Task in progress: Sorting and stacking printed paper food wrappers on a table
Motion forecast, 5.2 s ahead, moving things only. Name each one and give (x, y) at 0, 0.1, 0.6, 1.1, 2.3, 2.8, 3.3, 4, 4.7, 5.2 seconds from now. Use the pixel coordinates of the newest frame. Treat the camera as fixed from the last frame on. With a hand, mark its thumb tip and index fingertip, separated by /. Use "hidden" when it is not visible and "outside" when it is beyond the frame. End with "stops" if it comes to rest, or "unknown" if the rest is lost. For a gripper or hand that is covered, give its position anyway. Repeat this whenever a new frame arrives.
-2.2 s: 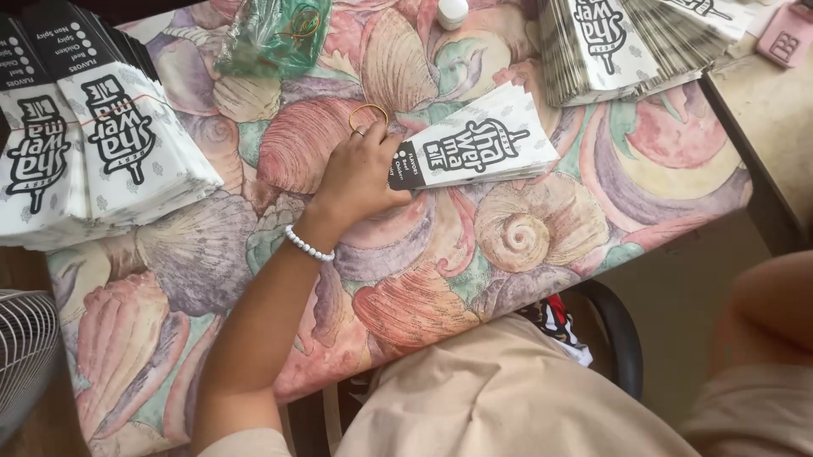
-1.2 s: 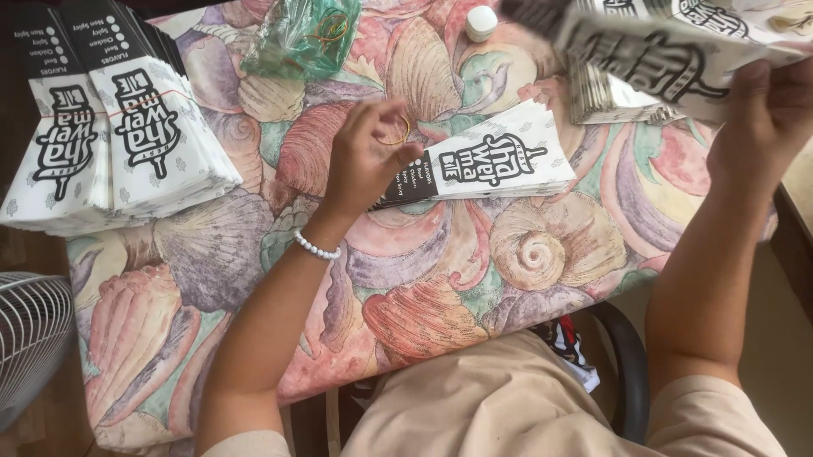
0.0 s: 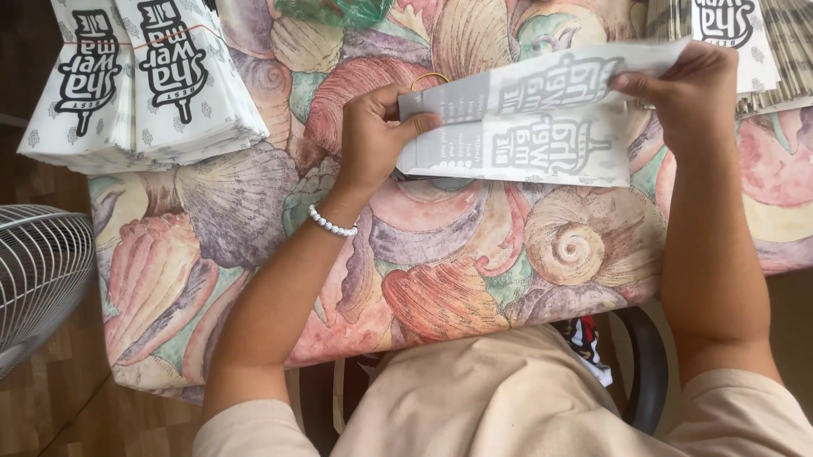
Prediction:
printed paper wrapper: (533, 121) (539, 119) (639, 74) (562, 122) (528, 154) (528, 154) (528, 154) hidden hidden hidden
printed paper wrapper: (722, 25) (722, 25) (722, 25) (722, 25) (722, 25) (729, 53) (559, 105) (543, 120) (557, 125) (566, 128)
left hand: (442, 118)/(428, 107) (442, 121)/(431, 108) (409, 146)/(433, 134) (438, 101)/(440, 87) (478, 175)/(471, 136) (434, 118)/(437, 99) (445, 145)/(454, 101) (437, 110)/(425, 97) (431, 138)/(442, 131) (455, 135)/(455, 117)
right hand: (614, 80)/(634, 68) (625, 77)/(644, 68) (762, 50)/(767, 55) (697, 69)/(696, 44) (667, 99)/(688, 69) (760, 55)/(773, 53) (644, 92)/(677, 55) (636, 112)/(631, 56) unknown

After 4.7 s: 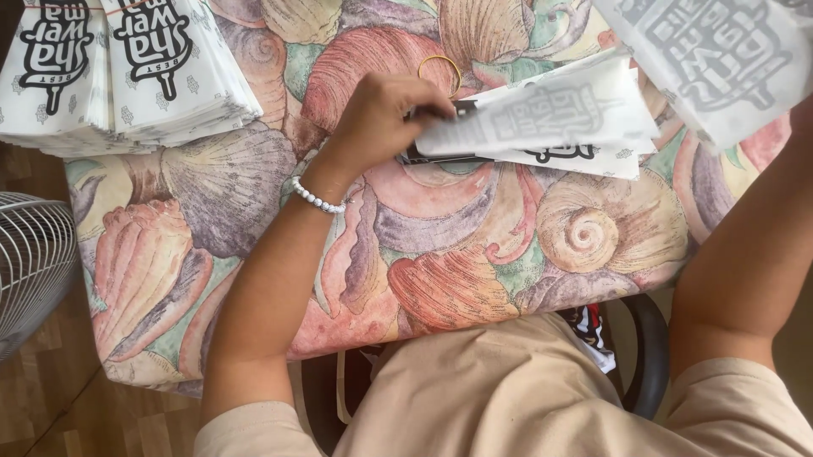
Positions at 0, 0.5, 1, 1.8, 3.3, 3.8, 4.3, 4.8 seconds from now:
printed paper wrapper: (583, 102) (591, 106) (618, 90) (556, 133) hidden hidden hidden hidden
printed paper wrapper: hidden hidden hidden (742, 38) (609, 79) (610, 91) (745, 56) (550, 117)
printed paper wrapper: hidden hidden hidden hidden (461, 129) (557, 137) (557, 137) hidden
left hand: (441, 117)/(453, 109) (468, 113)/(468, 94) (411, 98)/(450, 97) (472, 127)/(472, 68) (457, 99)/(439, 73) (464, 98)/(436, 50) (451, 109)/(462, 115) (477, 128)/(496, 86)

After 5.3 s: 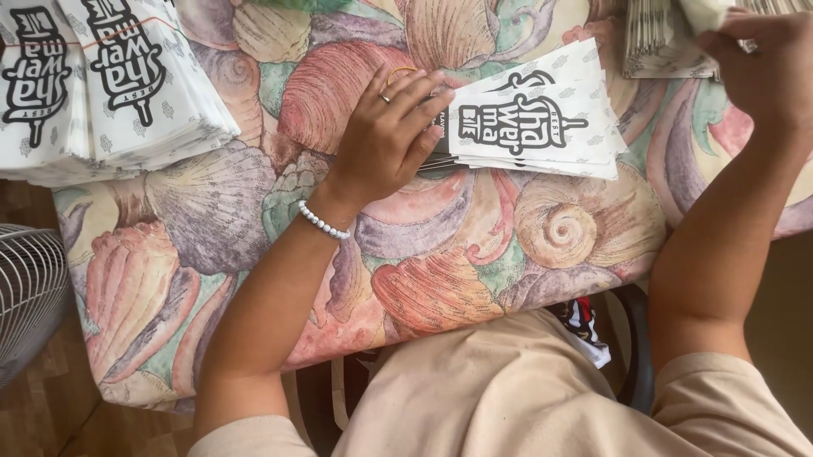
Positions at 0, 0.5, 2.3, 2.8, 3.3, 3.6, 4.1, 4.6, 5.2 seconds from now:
printed paper wrapper: (711, 15) (619, 12) hidden (537, 116) (565, 76) (488, 123) stops
printed paper wrapper: hidden hidden (583, 31) (583, 31) (583, 31) (583, 31) (612, 28) (555, 83) (532, 112)
left hand: (443, 128)/(455, 90) (412, 85)/(395, 30) (408, 121)/(408, 110) (412, 101)/(413, 90) (422, 126)/(411, 134) (467, 181)/(448, 73) (463, 171)/(449, 127) (463, 120)/(445, 61) (428, 97)/(430, 97)
right hand: (704, 31)/(719, 57) (675, 44)/outside unknown

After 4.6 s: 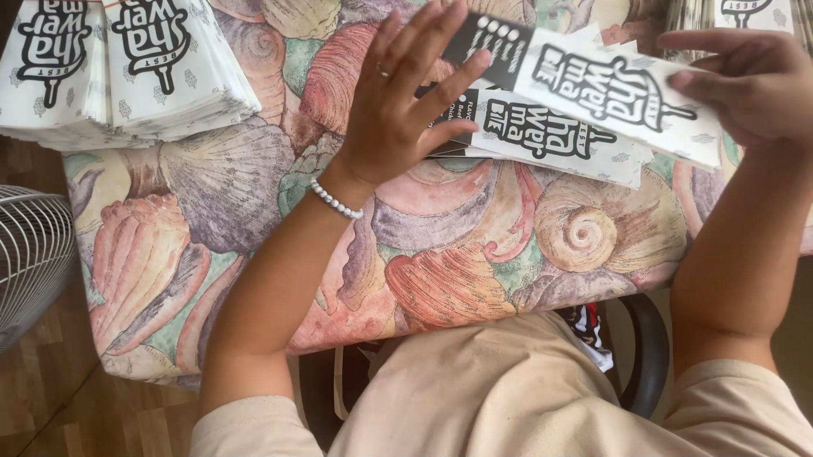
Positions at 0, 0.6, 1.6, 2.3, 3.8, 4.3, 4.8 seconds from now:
printed paper wrapper: (591, 86) (575, 115) hidden hidden hidden hidden hidden
printed paper wrapper: hidden hidden (594, 95) (625, 102) (544, 125) stops
printed paper wrapper: hidden hidden hidden hidden (740, 20) (658, 38) (562, 65)
left hand: (491, 118)/(483, 56) (459, 92)/(462, 92) (457, 94)/(444, 69) (466, 143)/(451, 65) (506, 167)/(506, 103) (441, 72)/outside (449, 87)/(443, 72)
right hand: (680, 77)/(666, 46) (696, 83)/(677, 13) (656, 55)/(679, 39) (770, 50)/(751, 56) (754, 30)/(745, 35) (718, 62)/(734, 49) (667, 60)/(674, 61)

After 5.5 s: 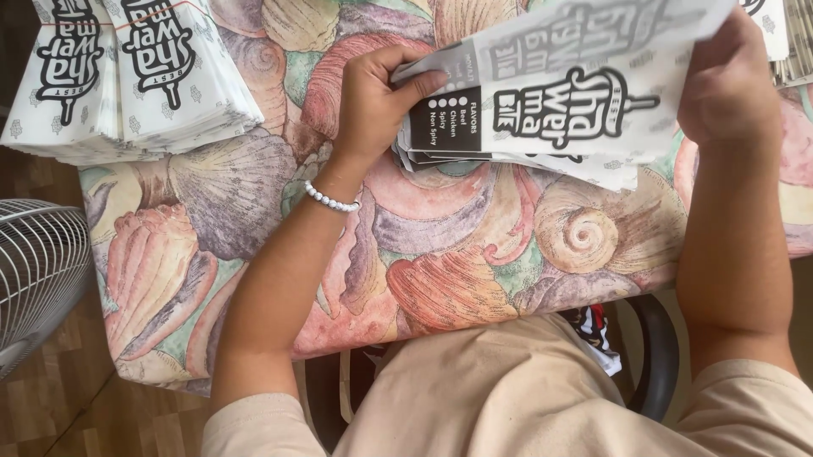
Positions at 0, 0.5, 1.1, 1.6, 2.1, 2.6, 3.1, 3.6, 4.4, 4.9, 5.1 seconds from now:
printed paper wrapper: (559, 89) (602, 80) (590, 64) (588, 80) (522, 78) (525, 71) (732, 29) (544, 120) (544, 120) hidden hidden
printed paper wrapper: hidden (425, 111) (528, 131) (531, 143) hidden hidden hidden hidden hidden hidden hidden
printed paper wrapper: hidden hidden hidden hidden hidden hidden hidden hidden (740, 2) (594, 124) (586, 113)
left hand: (448, 77)/(438, 73) (439, 86)/(422, 77) (437, 102)/(444, 103) (438, 88)/(422, 40) (436, 81)/(426, 57) (427, 77)/(421, 55) (399, 99)/(447, 99) (494, 170)/(497, 69) (482, 145)/(459, 55) (464, 97)/(468, 88) (463, 95)/(449, 79)
right hand: (706, 64)/outside (711, 13)/(726, 21) (723, 3)/(739, 10) (687, 19)/(695, 18) (542, 141)/(550, 80) (605, 85)/(613, 101) (778, 92)/(769, 17) (654, 90)/(680, 8) outside (745, 108)/(750, 46) (702, 71)/(706, 56)

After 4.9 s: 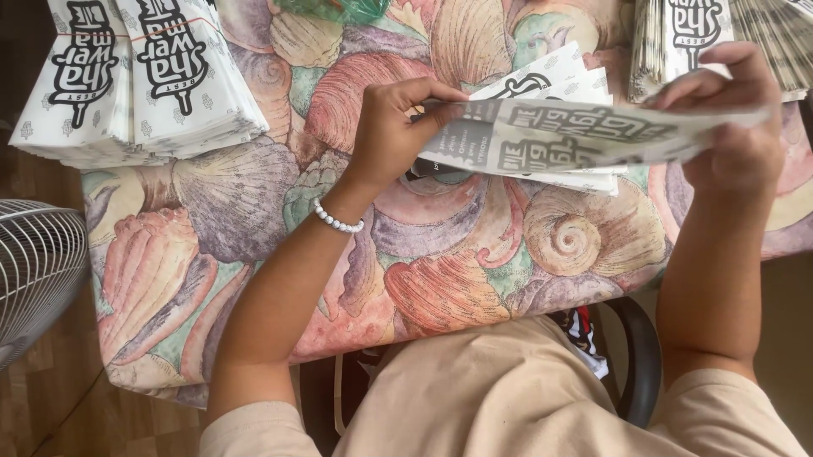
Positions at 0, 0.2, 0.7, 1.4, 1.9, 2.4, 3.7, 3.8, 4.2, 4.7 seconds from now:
printed paper wrapper: (578, 133) (571, 125) (634, 93) (655, 81) (541, 136) (534, 145) hidden hidden hidden hidden
printed paper wrapper: hidden hidden hidden hidden (697, 45) (697, 45) (633, 113) (658, 99) (576, 128) (615, 86)
printed paper wrapper: hidden hidden hidden hidden hidden hidden (461, 124) (505, 140) hidden hidden
left hand: (461, 108)/(465, 100) (460, 106)/(447, 92) (448, 108)/(438, 94) (435, 113)/(452, 108) (486, 198)/(488, 110) (491, 193)/(485, 113) (445, 111)/(438, 100) (435, 122)/(446, 114) (458, 131)/(464, 92) (428, 136)/(450, 129)
right hand: (708, 122)/(709, 70) (670, 92)/(672, 79) (749, 80)/(753, 84) (768, 75)/(748, 66) (613, 155)/(589, 119) (690, 72)/(680, 65) (768, 82)/(771, 76) (786, 82)/(782, 70) (698, 79)/(712, 70) (713, 74)/(697, 89)

